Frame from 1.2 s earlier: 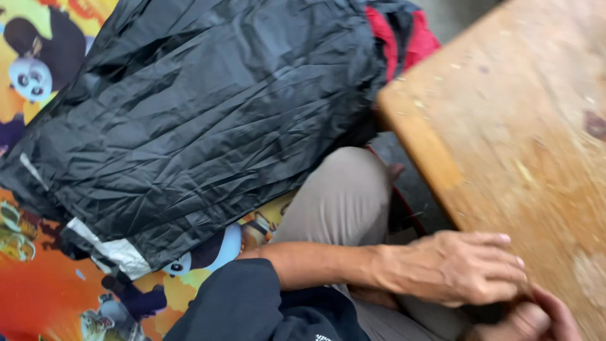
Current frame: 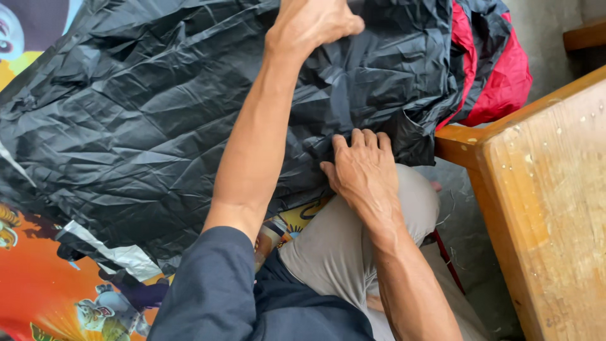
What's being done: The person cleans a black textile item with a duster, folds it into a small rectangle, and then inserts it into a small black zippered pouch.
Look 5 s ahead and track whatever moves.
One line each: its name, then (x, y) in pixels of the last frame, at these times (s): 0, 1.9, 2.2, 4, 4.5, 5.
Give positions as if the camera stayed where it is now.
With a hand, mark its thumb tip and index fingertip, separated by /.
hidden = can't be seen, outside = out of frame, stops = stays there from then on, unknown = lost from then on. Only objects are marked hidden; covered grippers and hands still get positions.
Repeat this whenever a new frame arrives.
black rain pants: (223, 123) (374, 165) (411, 176) outside outside outside
left hand: (309, 20)/(326, 42) (279, 163)/(287, 138) (206, 162)/(250, 106) unknown

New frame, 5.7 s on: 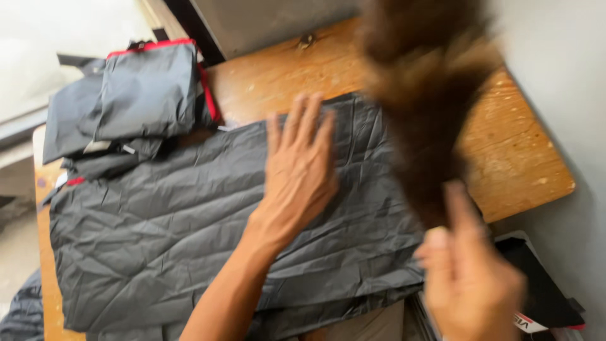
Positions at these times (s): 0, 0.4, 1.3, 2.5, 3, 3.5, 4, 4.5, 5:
black rain pants: (237, 218) (248, 225) (244, 225) (267, 210) (268, 213) (268, 216) (200, 263) (229, 241) (246, 236)
brown feather duster: (431, 142) (374, 191) (506, 186) (110, 277) (250, 264) outside (253, 247) (344, 220) (286, 211)
left hand: (323, 173)/(331, 117) (279, 196)/(262, 167) (282, 192)/(262, 161) outside/(108, 321) outside/(240, 305) outside (166, 316)/(182, 287) (213, 263)/(194, 235) (229, 263)/(211, 232)
right hand: (439, 241)/(460, 193) (414, 257)/(395, 221) (504, 247)/(504, 216) (343, 185)/(349, 159) unknown

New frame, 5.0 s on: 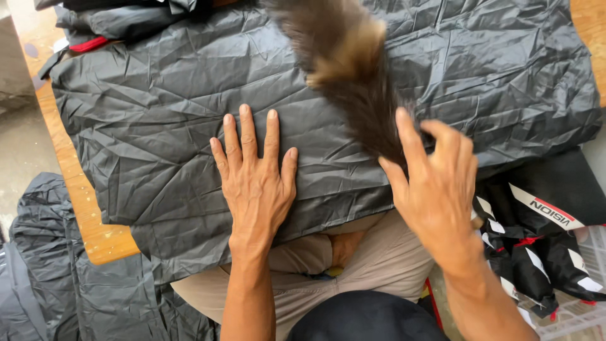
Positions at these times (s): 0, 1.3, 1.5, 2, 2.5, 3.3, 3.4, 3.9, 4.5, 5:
black rain pants: (317, 123) (322, 112) (319, 110) (303, 115) (263, 163) (265, 122) (265, 122) (280, 120) (280, 115) (276, 118)
brown feather duster: (365, 95) (406, 85) (420, 71) (396, 74) (359, 95) (307, 125) (306, 124) (302, 129) (403, 50) (446, 58)
left hand: (294, 156)/(273, 118) (282, 196)/(301, 177) (265, 193)/(283, 182) (229, 218)/(239, 196) (89, 140)/(96, 96) (244, 94)/(215, 37) (266, 118)/(232, 79) (266, 134)/(244, 98) (273, 122)/(242, 89) (272, 124)/(242, 92)
right hand: (386, 168)/(402, 120) (380, 224)/(418, 142) (405, 154)/(456, 143) (459, 152)/(450, 129) unknown

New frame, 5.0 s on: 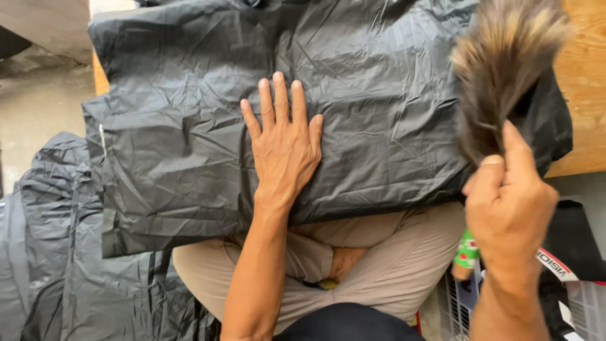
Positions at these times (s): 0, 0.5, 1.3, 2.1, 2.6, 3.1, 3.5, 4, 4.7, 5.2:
black rain pants: (327, 118) (324, 120) (325, 116) (358, 113) (372, 72) (373, 88) (350, 104) (338, 124) (340, 162) (333, 151)
brown feather duster: (494, 95) (354, 120) (10, 256) (452, 108) outside outside stops
left hand: (320, 124)/(300, 89) (373, 204)/(357, 169) (156, 288)/(134, 255) (443, 205)/(453, 177) (450, 200)/(441, 150) (409, 185)/(437, 162) (348, 198)/(360, 180) (214, 244)/(237, 188) (207, 164)/(219, 165) (221, 133)/(226, 134)
right hand: (495, 164)/(504, 130) (390, 147)/(386, 127) (386, 104)/(401, 79) (449, 230)/(432, 194) outside (563, 137)/outside (486, 195)/(468, 137) (542, 196)/(490, 167) (483, 143)/(456, 129) (471, 143)/(475, 134)

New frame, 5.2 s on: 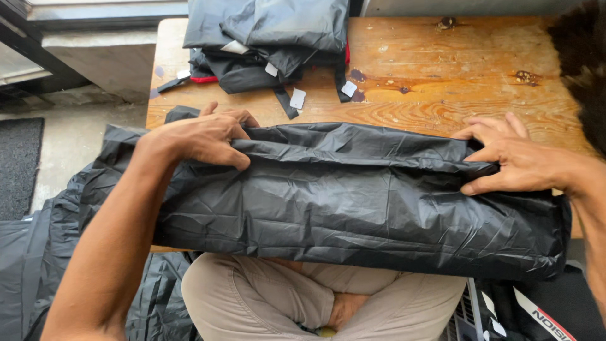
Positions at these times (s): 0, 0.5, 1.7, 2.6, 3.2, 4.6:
black rain pants: (341, 194) (334, 197) (339, 161) (334, 156) (344, 180) (336, 189)
left hand: (246, 170)/(249, 172) (246, 162)/(246, 151) (196, 172)/(171, 169) (311, 119)/(296, 74) (322, 195)/(338, 189) (296, 212)/(292, 216)
right hand: (467, 198)/(472, 190) (454, 180)/(459, 157) (543, 197)/(545, 178) (461, 239)/(406, 204) (388, 252)/(383, 190) (429, 229)/(436, 220)

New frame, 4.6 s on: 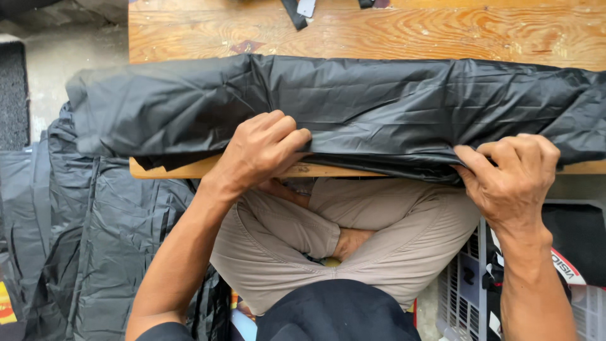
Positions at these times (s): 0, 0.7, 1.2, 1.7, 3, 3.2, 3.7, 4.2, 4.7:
black rain pants: (350, 114) (347, 111) (352, 110) (332, 120) (343, 122) (348, 125) (348, 111) (350, 126) (346, 122)
left hand: (304, 140)/(299, 145) (310, 149)/(267, 135) (312, 150)/(270, 137) (239, 125)/(199, 128) (325, 188)/(359, 125) (317, 183)/(353, 131) (289, 134)/(316, 126) (318, 137)/(318, 113) (318, 136)/(298, 120)
right hand: (451, 162)/(460, 154) (463, 161)/(461, 161) (422, 117)/(468, 107) (340, 146)/(394, 81) (448, 187)/(408, 141) (447, 188)/(407, 144) (467, 159)/(433, 124) (507, 151)/(490, 123) (495, 153)/(453, 116)

